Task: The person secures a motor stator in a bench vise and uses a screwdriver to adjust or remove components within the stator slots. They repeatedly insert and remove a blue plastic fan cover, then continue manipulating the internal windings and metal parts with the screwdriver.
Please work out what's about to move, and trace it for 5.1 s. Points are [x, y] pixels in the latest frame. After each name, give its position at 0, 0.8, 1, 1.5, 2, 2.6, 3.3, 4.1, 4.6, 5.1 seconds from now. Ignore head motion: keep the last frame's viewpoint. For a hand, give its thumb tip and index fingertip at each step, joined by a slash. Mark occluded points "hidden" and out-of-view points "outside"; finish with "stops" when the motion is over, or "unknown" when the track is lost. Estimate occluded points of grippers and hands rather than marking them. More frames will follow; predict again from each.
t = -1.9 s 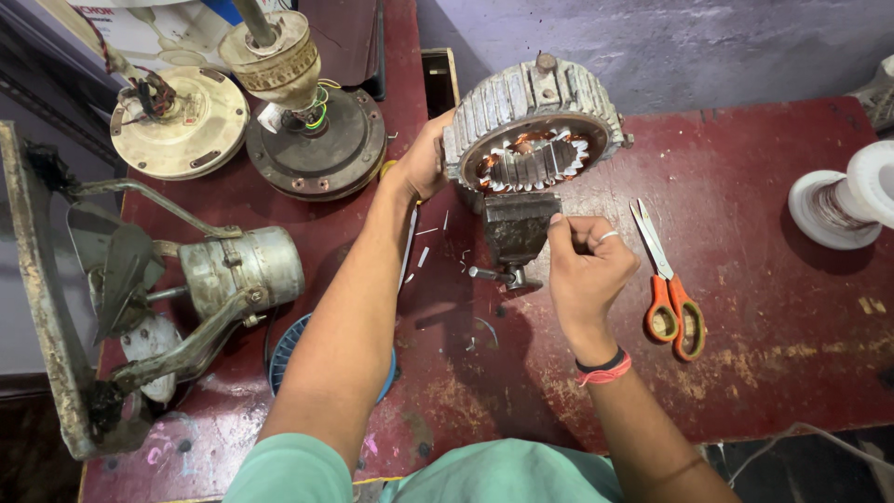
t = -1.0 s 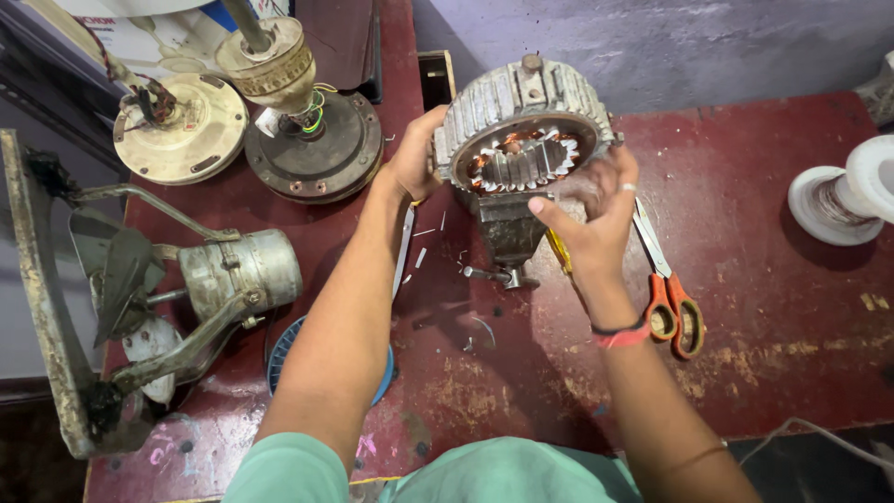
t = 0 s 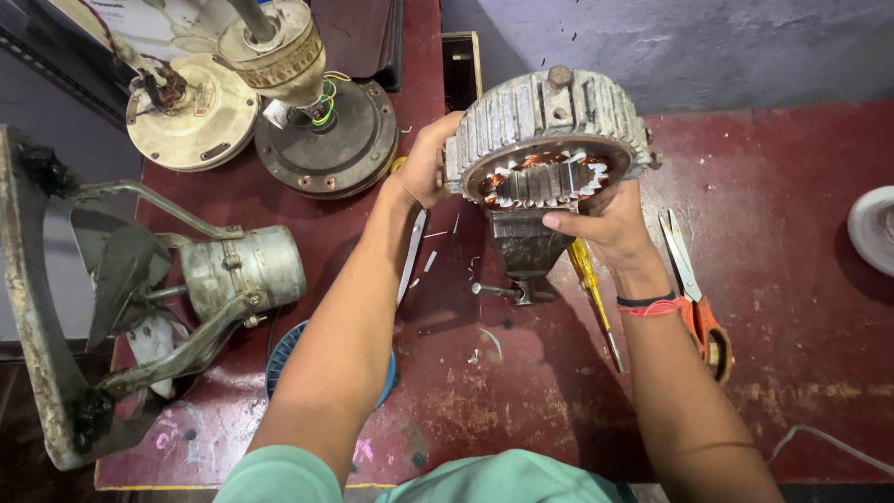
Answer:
left hand: [466, 112]/[499, 125] [442, 230]/[425, 250] [534, 258]/[492, 258] [554, 291]/[540, 291] [574, 326]/[554, 323] [412, 165]/[419, 132] [539, 213]/[523, 156] [536, 213]/[530, 164] stops
right hand: [547, 221]/[567, 149] [566, 216]/[561, 158] [568, 218]/[568, 153] [564, 220]/[565, 161] [559, 213]/[566, 151] [538, 213]/[541, 157] [572, 214]/[598, 153] [554, 218]/[557, 213] [554, 313]/[554, 316] [572, 253]/[585, 237]

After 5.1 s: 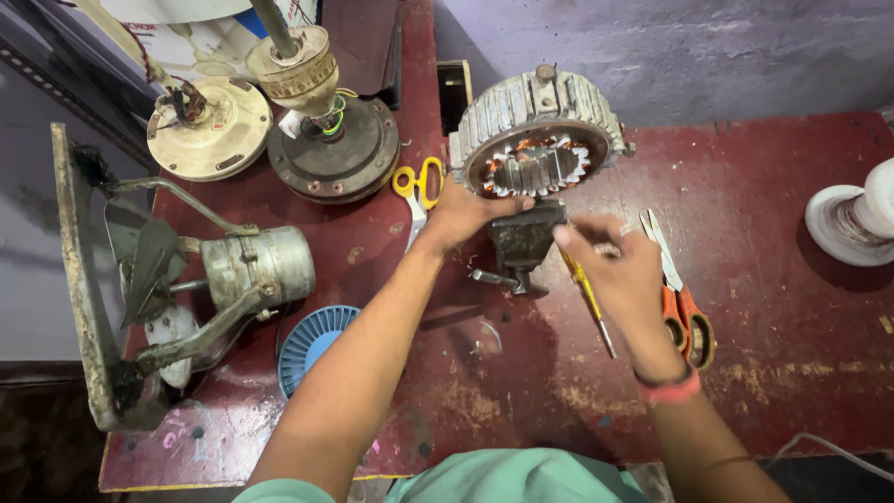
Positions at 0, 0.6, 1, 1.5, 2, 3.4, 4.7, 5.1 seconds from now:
right hand: [564, 237]/[575, 224] [522, 390]/[525, 394] [567, 226]/[562, 229] [561, 289]/[561, 291] [567, 193]/[595, 122] [564, 205]/[568, 196] [564, 216]/[567, 217] [556, 236]/[556, 245]

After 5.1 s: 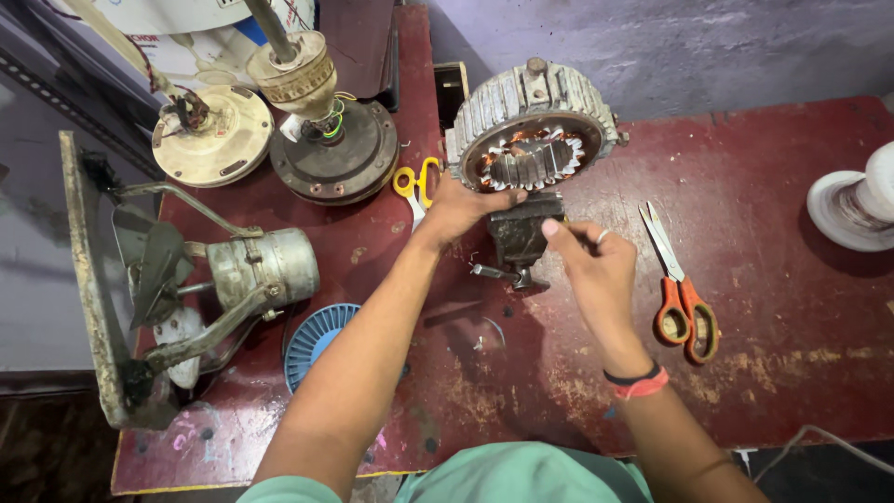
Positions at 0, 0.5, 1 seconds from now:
left hand: [522, 199]/[513, 157] [521, 198]/[511, 151] [498, 198]/[489, 137]
right hand: [552, 230]/[552, 239] [542, 298]/[542, 299] [542, 341]/[539, 343]

